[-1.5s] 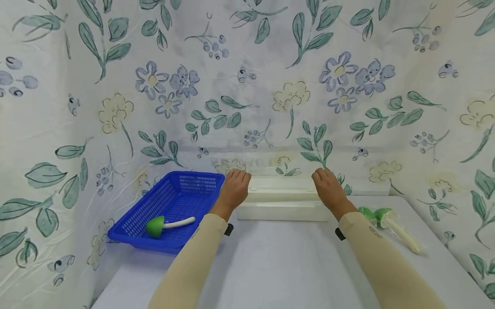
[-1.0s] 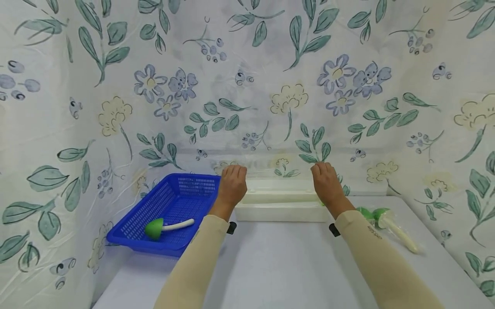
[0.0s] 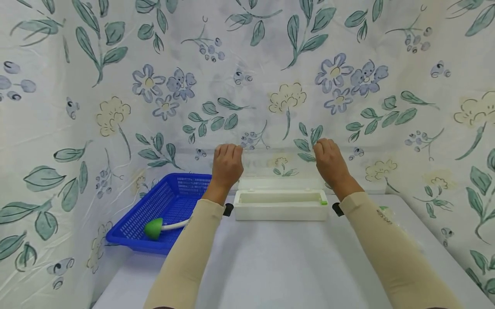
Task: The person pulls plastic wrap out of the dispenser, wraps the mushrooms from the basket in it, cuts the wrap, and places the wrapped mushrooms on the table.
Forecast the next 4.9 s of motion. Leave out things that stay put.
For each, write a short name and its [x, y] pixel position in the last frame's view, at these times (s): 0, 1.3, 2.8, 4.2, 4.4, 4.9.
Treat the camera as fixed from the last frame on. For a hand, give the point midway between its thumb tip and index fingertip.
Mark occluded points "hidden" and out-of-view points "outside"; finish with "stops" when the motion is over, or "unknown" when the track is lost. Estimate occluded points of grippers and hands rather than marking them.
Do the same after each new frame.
sheet of clear plastic wrap: [278, 169] [280, 160] [281, 265] stops
left hand: [227, 149] [223, 134] [219, 287] [216, 277] [206, 243] [183, 212]
right hand: [304, 148] [311, 131] outside [312, 274] [315, 242] [311, 208]

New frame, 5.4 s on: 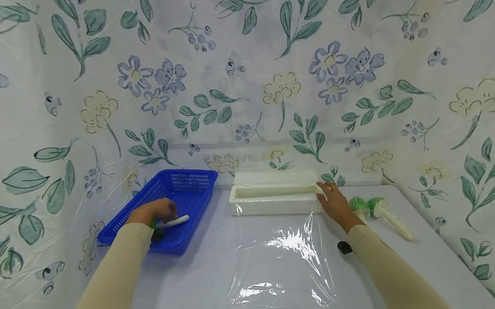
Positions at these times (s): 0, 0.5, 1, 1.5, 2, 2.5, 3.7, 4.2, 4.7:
toy mushroom with green cap and white stem: [166, 224] [166, 223] [169, 220] [167, 220] [172, 208] [176, 188] [233, 205] [252, 221] [264, 238]
left hand: [165, 216] [169, 219] [168, 219] [165, 218] [174, 205] [178, 189] [236, 208] [253, 225] [267, 240]

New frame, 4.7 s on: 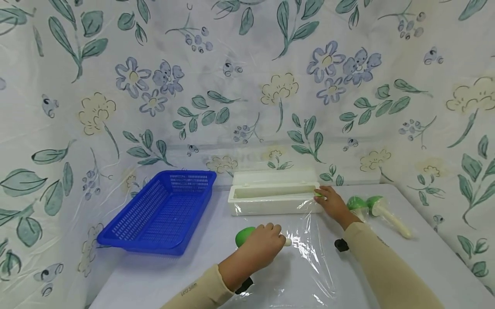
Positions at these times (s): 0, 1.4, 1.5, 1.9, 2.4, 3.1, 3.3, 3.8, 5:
toy mushroom with green cap and white stem: [260, 239] [273, 260] [273, 259] [276, 248] [276, 241] [278, 241] [278, 242] [281, 254] [275, 259]
sheet of clear plastic wrap: [285, 259] [285, 259] [285, 259] [285, 259] [285, 259] [285, 259] [285, 259] [285, 259] [267, 243]
left hand: [264, 242] [276, 264] [276, 262] [255, 257] [237, 254] [254, 233] [255, 233] [257, 251] [229, 301]
right hand: [301, 193] [301, 192] [301, 192] [303, 188] [305, 192] [306, 194] [307, 194] [307, 195] [311, 287]

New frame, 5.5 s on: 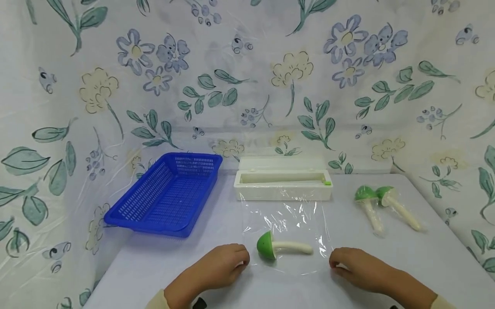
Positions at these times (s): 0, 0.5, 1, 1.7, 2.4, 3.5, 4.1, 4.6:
toy mushroom with green cap and white stem: [281, 246] [283, 237] [282, 236] [283, 228] [284, 215] [285, 209] stops
sheet of clear plastic wrap: [285, 235] [289, 226] [289, 225] [290, 221] [292, 212] [294, 208] stops
left hand: [233, 263] [237, 226] [242, 232] [245, 228] [245, 213] [240, 200] [245, 203] [243, 203]
right hand: [317, 268] [309, 228] [306, 235] [299, 233] [298, 214] [294, 206] stops

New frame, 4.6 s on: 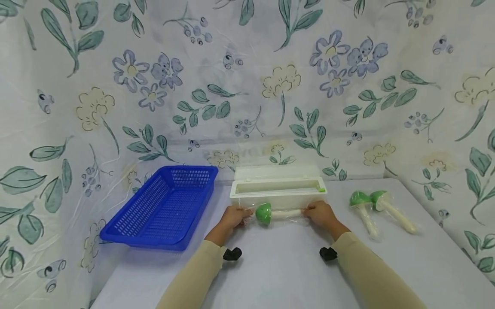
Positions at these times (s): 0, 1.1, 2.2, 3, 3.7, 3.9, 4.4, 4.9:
small green slide cutter: [322, 190] [322, 190] [321, 190] [321, 191] [305, 192] [298, 191] [280, 192] [246, 193]
left hand: [240, 212] [270, 193] [308, 189] [304, 192] [290, 192] [283, 191] [266, 193] [234, 194]
right hand: [291, 213] [302, 187] stops

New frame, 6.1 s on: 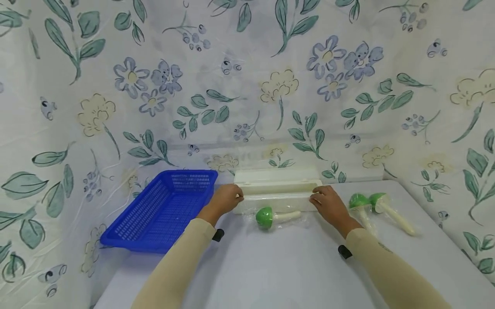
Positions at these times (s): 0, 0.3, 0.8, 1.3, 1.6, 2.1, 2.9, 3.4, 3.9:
sheet of clear plastic wrap: [278, 212] [280, 215] [282, 219] [283, 217] [283, 218] [283, 218] [280, 222] [279, 224] [281, 211]
left hand: [232, 198] [238, 201] [253, 206] [258, 206] [259, 206] [255, 206] [250, 208] [252, 203] [245, 195]
right hand: [296, 198] [290, 203] [281, 215] [279, 220] [278, 222] [283, 220] [278, 226] [279, 218] [282, 214]

